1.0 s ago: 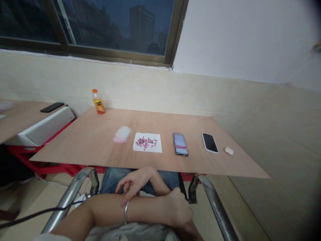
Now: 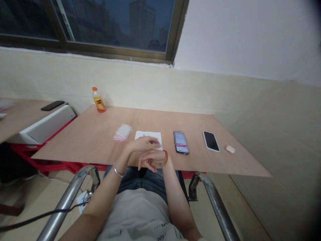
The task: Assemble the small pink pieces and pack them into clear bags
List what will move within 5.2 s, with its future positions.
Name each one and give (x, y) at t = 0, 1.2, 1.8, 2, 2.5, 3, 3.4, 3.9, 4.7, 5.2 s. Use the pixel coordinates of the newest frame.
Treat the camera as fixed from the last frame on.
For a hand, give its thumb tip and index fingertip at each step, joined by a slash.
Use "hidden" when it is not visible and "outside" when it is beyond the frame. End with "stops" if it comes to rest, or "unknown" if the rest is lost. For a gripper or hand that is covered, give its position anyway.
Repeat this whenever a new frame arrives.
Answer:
small clear zip bag: (123, 132) (126, 130) (144, 135) (146, 136) (147, 137) (147, 137) (141, 131) (140, 131) (143, 135) (141, 134)
left hand: (158, 147)/(158, 147) (129, 126)/(129, 127) (148, 139)/(147, 139) (151, 144)/(149, 132) (151, 144)/(152, 131) (152, 144)/(151, 134) (147, 135)/(143, 125) (147, 136)/(143, 124) (149, 141)/(147, 132) (145, 138)/(145, 126)
right hand: (139, 153)/(142, 159) (147, 134)/(146, 131) (147, 135)/(145, 130) (150, 134)/(149, 128) (149, 138)/(152, 134) (148, 139)/(147, 135) (157, 140)/(157, 141) (155, 144)/(157, 142) (151, 133)/(150, 132) (154, 145)/(153, 143)

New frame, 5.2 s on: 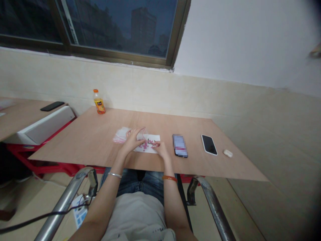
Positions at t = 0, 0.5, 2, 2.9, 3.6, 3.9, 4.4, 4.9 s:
small clear zip bag: (141, 136) (142, 137) (143, 137) (144, 139) (141, 138) (142, 142) stops
left hand: (145, 140)/(145, 129) (147, 140)/(144, 132) (147, 140)/(145, 131) (149, 140)/(149, 133) (143, 134)/(145, 130) (147, 143)/(148, 136) stops
right hand: (153, 147)/(153, 146) (154, 143)/(154, 144) (156, 140)/(155, 141) (151, 142)/(150, 143) (144, 150)/(143, 150) (153, 135)/(153, 135) (158, 133)/(155, 134) (148, 147)/(146, 145)

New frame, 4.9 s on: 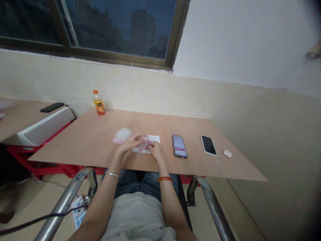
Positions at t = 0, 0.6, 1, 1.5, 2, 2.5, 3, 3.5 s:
left hand: (146, 141)/(147, 138) (146, 144)/(148, 138) (146, 144)/(148, 137) (145, 143)/(147, 138) (145, 143)/(147, 138) (145, 147)/(148, 139) (145, 143)/(147, 139) (145, 142)/(146, 137)
right hand: (147, 147)/(146, 145) (148, 137)/(147, 137) (156, 133)/(151, 136) (146, 147)/(146, 147) (148, 143)/(147, 144) (148, 138)/(145, 140) (154, 139)/(153, 140) (152, 145)/(152, 145)

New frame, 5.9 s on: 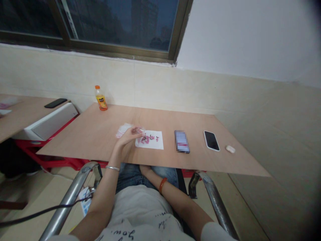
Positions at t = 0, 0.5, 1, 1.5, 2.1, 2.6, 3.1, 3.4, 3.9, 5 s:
small clear zip bag: (140, 135) (140, 135) (140, 136) (140, 136) (147, 137) (147, 137) (150, 134) (149, 135) stops
left hand: (145, 135)/(144, 130) (144, 137)/(143, 130) (143, 139)/(141, 133) (145, 139)/(143, 133) (151, 143)/(151, 134) (149, 138)/(147, 132) (148, 140)/(145, 139) (147, 132)/(147, 131) (145, 128)/(145, 129) (147, 129)/(147, 130)

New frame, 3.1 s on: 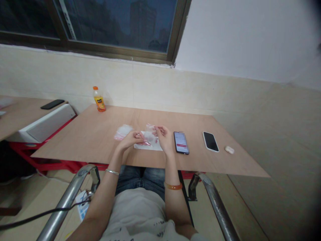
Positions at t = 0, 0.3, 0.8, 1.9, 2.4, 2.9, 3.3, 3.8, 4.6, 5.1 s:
left hand: (147, 142)/(144, 140) (146, 133)/(146, 132) (144, 129)/(144, 130) (146, 130)/(146, 131) (147, 131)/(148, 130) (149, 131)/(149, 131) (150, 133)/(150, 133) (150, 132)/(150, 133) (149, 133)/(149, 134) (151, 135)/(150, 136)
right hand: (157, 128)/(154, 129) (155, 129)/(156, 124) (155, 130)/(152, 130) (153, 131)/(151, 133) (152, 132)/(150, 132) (151, 132)/(150, 134) (151, 132)/(150, 135) (150, 132)/(149, 136) (152, 133)/(154, 140) (155, 135)/(157, 143)

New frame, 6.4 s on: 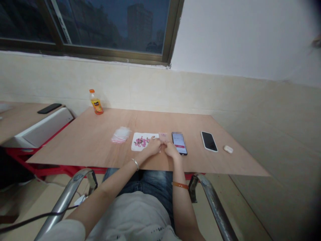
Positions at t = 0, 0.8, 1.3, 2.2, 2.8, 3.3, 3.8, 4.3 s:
small clear zip bag: (121, 135) (121, 135) (123, 133) (139, 138) (144, 138) (143, 140) stops
left hand: (162, 146)/(164, 147) (156, 145)/(160, 141) (122, 137)/(124, 133) (142, 136)/(139, 140) (146, 146)/(147, 131) (147, 147)/(149, 136) (148, 149)/(149, 136) (148, 146)/(149, 136)
right hand: (166, 147)/(162, 144) (163, 146)/(161, 143) (160, 137)/(157, 134) (143, 135)/(141, 140) (149, 136)/(152, 135) (148, 139)/(146, 139) (147, 142)/(144, 139) (149, 142)/(146, 137)

